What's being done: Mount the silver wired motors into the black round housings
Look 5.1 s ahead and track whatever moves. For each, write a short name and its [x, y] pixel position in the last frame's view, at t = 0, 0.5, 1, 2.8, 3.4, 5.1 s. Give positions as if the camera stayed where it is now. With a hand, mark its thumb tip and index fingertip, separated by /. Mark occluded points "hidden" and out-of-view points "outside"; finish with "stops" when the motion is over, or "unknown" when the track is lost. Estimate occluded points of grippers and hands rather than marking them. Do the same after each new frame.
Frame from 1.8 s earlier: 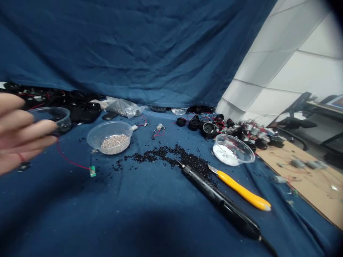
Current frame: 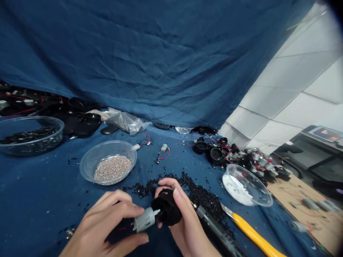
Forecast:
silver wired motor: [144, 220] [148, 228] [145, 230] [151, 227] [153, 232] hidden
black round housing: [167, 207] [168, 221] [169, 225] [172, 234] [175, 232] outside
left hand: [146, 233]/[142, 218] [149, 241]/[146, 227] [150, 239]/[149, 230] [139, 230]/[155, 233] [140, 230]/[156, 227] unknown
right hand: [174, 187]/[160, 186] [171, 187]/[152, 207] [163, 190]/[146, 213] [166, 199]/[154, 225] [165, 196]/[154, 232] outside/[158, 213]

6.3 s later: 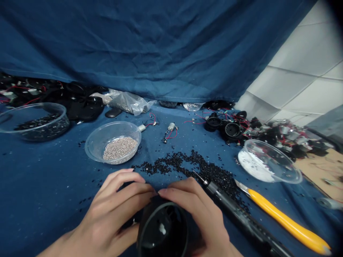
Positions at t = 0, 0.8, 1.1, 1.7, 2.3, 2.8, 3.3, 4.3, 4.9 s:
silver wired motor: hidden hidden hidden hidden hidden hidden [152, 213] [174, 185] [164, 216]
black round housing: [162, 230] [160, 234] [160, 237] [162, 239] [158, 240] [153, 237] [168, 212] [176, 196] [161, 226]
left hand: [144, 208]/[157, 203] [148, 221]/[156, 220] [149, 229]/[160, 223] [147, 234]/[158, 241] [148, 229]/[152, 235] [149, 224]/[158, 222] [154, 221]/[155, 221] [132, 185]/[147, 184] [162, 255]/[170, 206]

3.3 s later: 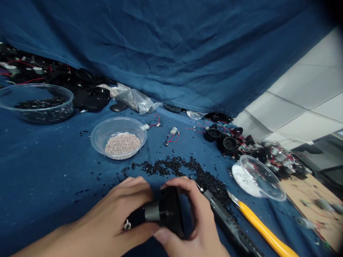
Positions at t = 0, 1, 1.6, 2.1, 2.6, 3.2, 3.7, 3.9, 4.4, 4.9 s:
silver wired motor: [152, 212] [178, 187] [165, 216] [161, 223] [160, 226] [162, 226] [162, 228] [163, 234] [163, 236] [161, 242]
black round housing: [171, 212] [179, 199] [161, 226] [162, 233] [149, 232] [151, 232] [152, 234] [152, 238] [151, 240] [149, 245]
black electric screwdriver: [228, 221] [228, 221] [228, 221] [228, 221] [228, 222] [235, 247] [212, 197] [217, 204] [239, 202] [237, 199]
left hand: [154, 219]/[155, 220] [138, 181]/[151, 183] [159, 254]/[172, 207] [160, 255]/[169, 225] [144, 240]/[165, 226] [150, 245]/[165, 222] [156, 247]/[171, 223] [157, 256]/[171, 230] outside/[169, 232] outside/[166, 241]
right hand: [151, 229]/[165, 191] [183, 180]/[173, 177] [170, 194]/[156, 193] [178, 208]/[167, 200] [217, 219]/[217, 207] [219, 233]/[205, 210] [201, 156]/[198, 162] [213, 151]/[210, 160] [231, 160]/[239, 165] [220, 177]/[242, 178]

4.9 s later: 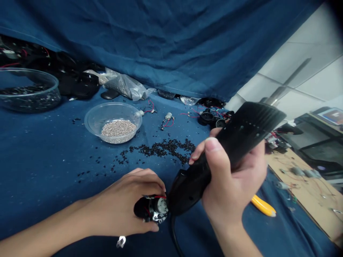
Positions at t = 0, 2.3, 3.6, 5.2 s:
silver wired motor: [161, 206] [159, 203] [155, 186] [157, 189]
black round housing: [151, 209] [151, 206] [148, 190] [150, 194]
black electric screwdriver: [222, 153] [202, 173] [205, 201] hidden
left hand: [157, 231]/[165, 205] [148, 229]/[163, 202] [149, 207]/[157, 188] [150, 212]/[159, 193]
right hand: [208, 136]/[228, 137] [183, 148]/[200, 125] [223, 214]/[185, 204] unknown

